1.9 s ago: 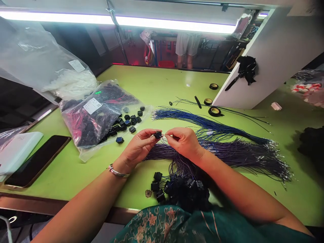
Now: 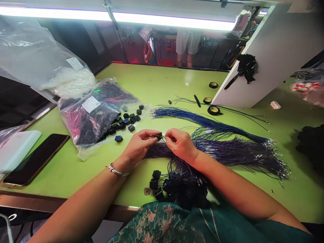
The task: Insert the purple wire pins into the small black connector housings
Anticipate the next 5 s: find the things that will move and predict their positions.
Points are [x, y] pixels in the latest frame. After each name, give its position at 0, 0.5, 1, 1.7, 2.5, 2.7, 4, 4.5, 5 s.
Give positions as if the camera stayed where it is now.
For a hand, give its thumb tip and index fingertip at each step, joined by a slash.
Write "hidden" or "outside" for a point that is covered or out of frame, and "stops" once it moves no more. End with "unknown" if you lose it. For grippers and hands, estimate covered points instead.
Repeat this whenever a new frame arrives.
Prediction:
small black connector housing: [131, 128] [131, 128] [131, 128] [131, 128] [131, 128] [131, 128] [134, 127] [148, 130] [154, 133]
purple wire with metal pins: hidden hidden hidden hidden hidden hidden [161, 138] [166, 141] [167, 144]
left hand: [160, 140]/[159, 134] [160, 141]/[159, 135] [160, 140]/[159, 134] [162, 142]/[162, 137] [161, 140]/[160, 135] [162, 141]/[162, 136] [136, 129]/[136, 128] [149, 130]/[150, 126] [154, 133]/[155, 129]
right hand: [168, 138]/[166, 140] [167, 139]/[166, 141] [167, 139]/[166, 141] [168, 141]/[167, 143] [168, 140]/[167, 142] [167, 141]/[166, 143] [155, 136]/[155, 137] [163, 132]/[162, 137] [164, 135]/[162, 138]

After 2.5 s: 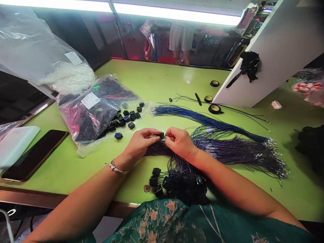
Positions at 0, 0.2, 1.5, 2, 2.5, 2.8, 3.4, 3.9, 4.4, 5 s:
small black connector housing: [131, 125] [131, 125] [134, 124] [149, 128] [155, 130] [154, 131] [156, 130] [156, 131] [157, 132] [159, 133]
purple wire with metal pins: hidden hidden [162, 135] [166, 138] [167, 142] [167, 142] [169, 142] [170, 142] [170, 144] [171, 145]
left hand: [161, 138]/[161, 132] [162, 138]/[162, 133] [136, 126]/[136, 125] [150, 127]/[151, 123] [154, 130]/[155, 126] [153, 128]/[154, 128] [158, 134]/[158, 126] [155, 131]/[156, 127] [155, 133]/[157, 128] [159, 135]/[161, 130]
right hand: [168, 138]/[167, 140] [168, 138]/[167, 140] [156, 133]/[155, 134] [164, 130]/[163, 134] [165, 132]/[163, 136] [164, 133]/[163, 136] [163, 134]/[163, 138] [164, 133]/[163, 136] [164, 134]/[163, 137] [165, 136]/[166, 138]

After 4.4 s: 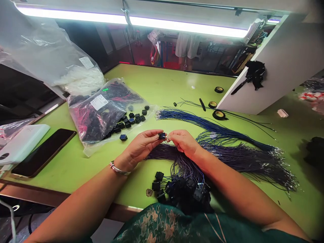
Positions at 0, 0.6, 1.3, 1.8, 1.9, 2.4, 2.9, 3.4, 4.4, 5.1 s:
small black connector housing: [162, 136] [163, 137] [163, 135] [165, 137] [165, 137] [162, 133] [162, 136] [172, 151] [170, 148] [166, 142]
purple wire with metal pins: [175, 148] [175, 149] [173, 148] [175, 150] [175, 150] [174, 142] [174, 141] [182, 149] [180, 150] [176, 147]
blue wire with metal pins: hidden hidden hidden hidden hidden hidden hidden [177, 119] [170, 122] [168, 122]
left hand: [160, 136]/[162, 131] [164, 139]/[166, 134] [163, 137]/[162, 131] [165, 139]/[165, 134] [166, 139]/[166, 134] [162, 135]/[162, 131] [162, 137]/[162, 133] [172, 151]/[174, 147] [171, 150]/[172, 145] [165, 143]/[167, 138]
right hand: [169, 138]/[168, 141] [169, 140]/[170, 142] [168, 137]/[168, 138] [167, 137]/[169, 140] [168, 137]/[169, 140] [177, 125]/[176, 125] [172, 116]/[173, 118] [176, 118]/[174, 119] [169, 121]/[169, 123] [162, 122]/[160, 124]

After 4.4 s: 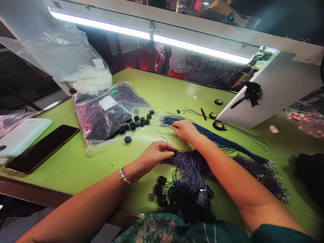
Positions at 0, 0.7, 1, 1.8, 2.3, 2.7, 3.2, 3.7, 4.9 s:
small black connector housing: [176, 153] [172, 146] [168, 140] [170, 141] [173, 143] [171, 140] [173, 143] [172, 142] [180, 150]
purple wire with metal pins: [185, 155] [182, 153] [180, 148] [181, 156] [182, 157] [181, 156] [182, 157] [182, 157] [189, 159]
blue wire with metal pins: [174, 128] [173, 128] [181, 136] [183, 148] [185, 150] [184, 149] [185, 151] [185, 150] [191, 153]
left hand: [176, 155]/[178, 151] [172, 147]/[173, 143] [168, 141]/[168, 136] [169, 143]/[170, 138] [172, 145]/[174, 141] [171, 143]/[171, 137] [173, 145]/[173, 141] [172, 145]/[172, 140] [179, 154]/[184, 152]
right hand: [173, 127]/[173, 129] [168, 127]/[166, 129] [172, 134]/[172, 136] [175, 143]/[174, 149] [175, 143]/[175, 148] [177, 143]/[176, 145] [176, 144]/[176, 147] [176, 144]/[176, 146] [183, 136]/[181, 140]

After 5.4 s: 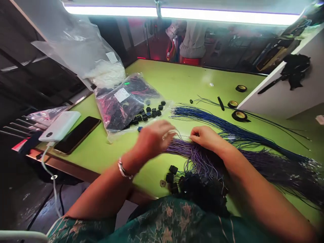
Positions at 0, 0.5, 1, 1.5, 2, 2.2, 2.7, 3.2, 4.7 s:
small black connector housing with blue face: [140, 129] [146, 124] [168, 124] [166, 122] [176, 129] [175, 130] [177, 132] [177, 134] [180, 133]
purple wire with metal pins: [189, 137] [183, 142] [186, 136] [185, 137] [190, 135] [188, 140] [190, 143] [188, 145] [190, 146]
left hand: [173, 141]/[176, 137] [149, 129]/[151, 125] [170, 123]/[171, 118] [167, 122]/[169, 116] [175, 127]/[176, 125] [174, 127]/[177, 126] [176, 130]/[180, 128] [178, 130]/[178, 130] [179, 134]/[180, 128]
right hand: [191, 137]/[191, 139] [184, 148]/[184, 150] [188, 130]/[184, 135] [183, 135]/[185, 139] [187, 128]/[186, 131] [185, 131]/[184, 135] [184, 135]/[182, 140] [185, 136]/[184, 139] [186, 137]/[185, 141]

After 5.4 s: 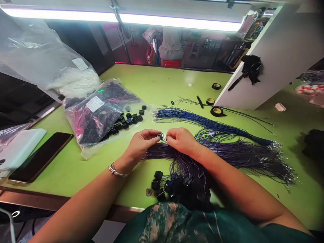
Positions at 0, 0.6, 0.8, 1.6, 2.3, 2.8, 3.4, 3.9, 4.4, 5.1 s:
small black connector housing with blue face: [160, 136] [162, 138] [162, 137] [161, 136] [160, 139] [160, 143] [160, 137] [160, 134] [162, 135] [163, 138]
blue wire with metal pins: hidden hidden hidden hidden hidden [162, 122] [178, 130] [177, 139] [177, 141] [178, 143]
right hand: [169, 138]/[167, 142] [167, 139]/[167, 141] [165, 137]/[166, 141] [168, 138]/[167, 139] [167, 129]/[166, 130] [160, 122]/[160, 123] [172, 128]/[170, 131] [170, 134]/[168, 137] [170, 137]/[168, 141] [170, 137]/[169, 141]

